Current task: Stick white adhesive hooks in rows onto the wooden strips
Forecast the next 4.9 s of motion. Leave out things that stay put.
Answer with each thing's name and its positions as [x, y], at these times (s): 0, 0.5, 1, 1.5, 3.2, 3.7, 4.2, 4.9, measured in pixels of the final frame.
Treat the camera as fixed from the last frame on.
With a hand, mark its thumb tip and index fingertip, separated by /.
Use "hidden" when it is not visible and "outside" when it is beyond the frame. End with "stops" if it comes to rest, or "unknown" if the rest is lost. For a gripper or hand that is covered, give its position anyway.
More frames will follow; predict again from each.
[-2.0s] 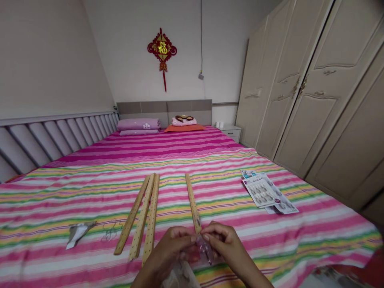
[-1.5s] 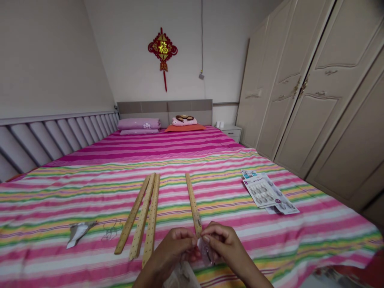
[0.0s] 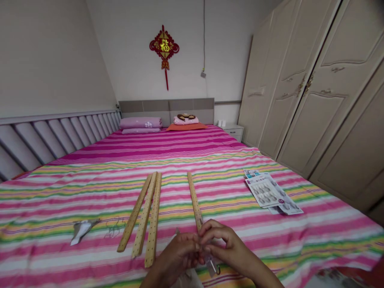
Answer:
clear adhesive hook: [209, 260] [205, 256] [200, 246] [198, 256] [196, 200] stops
left hand: [203, 247]/[202, 248] [201, 244]/[199, 247] [199, 237]/[199, 243] [188, 230]/[187, 235] [184, 219]/[191, 213] [187, 216]/[195, 205] [188, 215]/[196, 206] [190, 217]/[197, 208]
right hand: [205, 248]/[200, 246] [206, 247]/[203, 250] [208, 253]/[200, 258] [210, 263]/[201, 268] [193, 193]/[191, 193] [193, 196]/[191, 197] stops

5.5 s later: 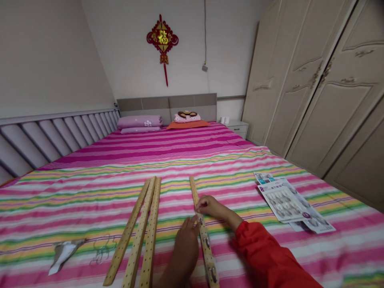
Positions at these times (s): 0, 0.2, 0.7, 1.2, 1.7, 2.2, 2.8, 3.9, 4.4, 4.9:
opened plastic hook package: [183, 287] [183, 287] [183, 287] [183, 287] [183, 287] [183, 287] [183, 287] hidden outside outside
left hand: [194, 232]/[203, 219] [193, 236]/[203, 221] [189, 230]/[200, 213] [186, 234]/[197, 211] [188, 234]/[197, 210] [188, 232]/[192, 207] [172, 247]/[172, 233] unknown
right hand: [195, 209]/[193, 207] [195, 208]/[193, 206] [201, 203]/[200, 203] [201, 205]/[203, 208] [201, 205]/[202, 203] [202, 204]/[202, 203] [208, 261]/[214, 237] outside/[223, 259] outside/[209, 286] outside/[198, 286]

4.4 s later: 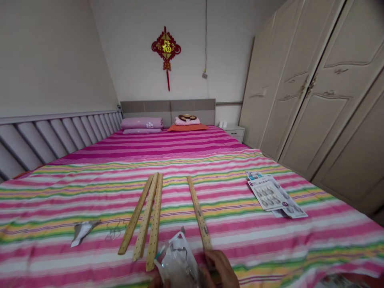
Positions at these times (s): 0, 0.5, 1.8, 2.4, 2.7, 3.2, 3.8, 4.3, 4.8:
opened plastic hook package: [179, 265] [188, 263] [185, 257] [180, 258] [183, 259] [178, 266] [180, 266] [174, 274] [177, 269]
right hand: [205, 266]/[204, 251] [200, 251]/[195, 245] [197, 239]/[191, 243] [193, 244]/[190, 252] [197, 243]/[193, 250] [194, 251]/[192, 263] [196, 252]/[197, 267] [192, 259]/[193, 274] [193, 256]/[194, 270]

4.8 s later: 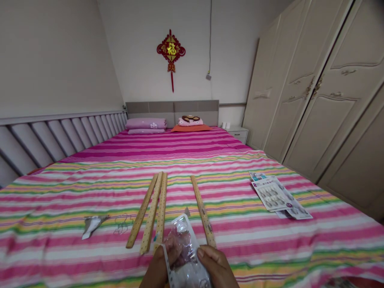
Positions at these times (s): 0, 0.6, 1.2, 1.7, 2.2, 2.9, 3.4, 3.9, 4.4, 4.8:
opened plastic hook package: [185, 259] [187, 256] [193, 266] [199, 276] stops
clear adhesive hook: hidden hidden [163, 234] [199, 250] [202, 250] [204, 250] stops
left hand: [186, 246]/[183, 253] [171, 237]/[173, 241] [159, 231]/[158, 229] [196, 239]/[197, 239] [201, 232]/[205, 238] [201, 234]/[204, 237] [201, 235]/[203, 235] [201, 236]/[201, 236] [202, 237]/[200, 234] [201, 238]/[203, 237]
right hand: [199, 250]/[199, 264] [201, 246]/[207, 261] unknown

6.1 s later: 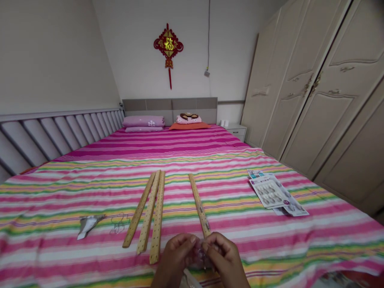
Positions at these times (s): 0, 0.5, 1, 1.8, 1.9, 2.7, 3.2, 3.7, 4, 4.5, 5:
clear adhesive hook: [202, 254] [201, 258] [204, 260] [204, 259] [204, 259] [200, 260] [198, 258] [198, 259] [202, 258] [204, 260] [203, 262]
left hand: [197, 236]/[197, 245] [196, 241]/[194, 250] [195, 245]/[193, 251] [197, 244]/[196, 251] [197, 245]/[195, 251] [198, 250]/[192, 255] [202, 247]/[207, 254] [201, 241]/[210, 255] [198, 242]/[202, 249] [199, 243]/[198, 254] [199, 243]/[196, 252]
right hand: [204, 243]/[205, 251] [202, 248]/[206, 256] [203, 248]/[206, 255] [203, 247]/[207, 255] [203, 248]/[207, 255] [200, 251]/[202, 256] [199, 249]/[202, 246] [202, 245]/[196, 244] [202, 246]/[199, 241] [200, 254]/[198, 246] [202, 248]/[202, 248]

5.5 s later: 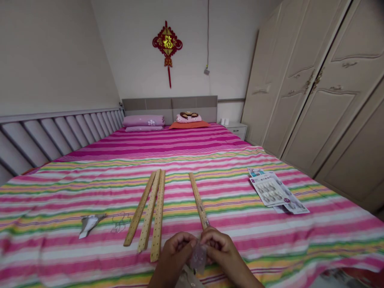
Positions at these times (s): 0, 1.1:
clear adhesive hook: [198, 257] [190, 223]
left hand: [196, 239]/[196, 244] [185, 210]/[186, 213]
right hand: [202, 247]/[202, 247] [209, 234]/[213, 239]

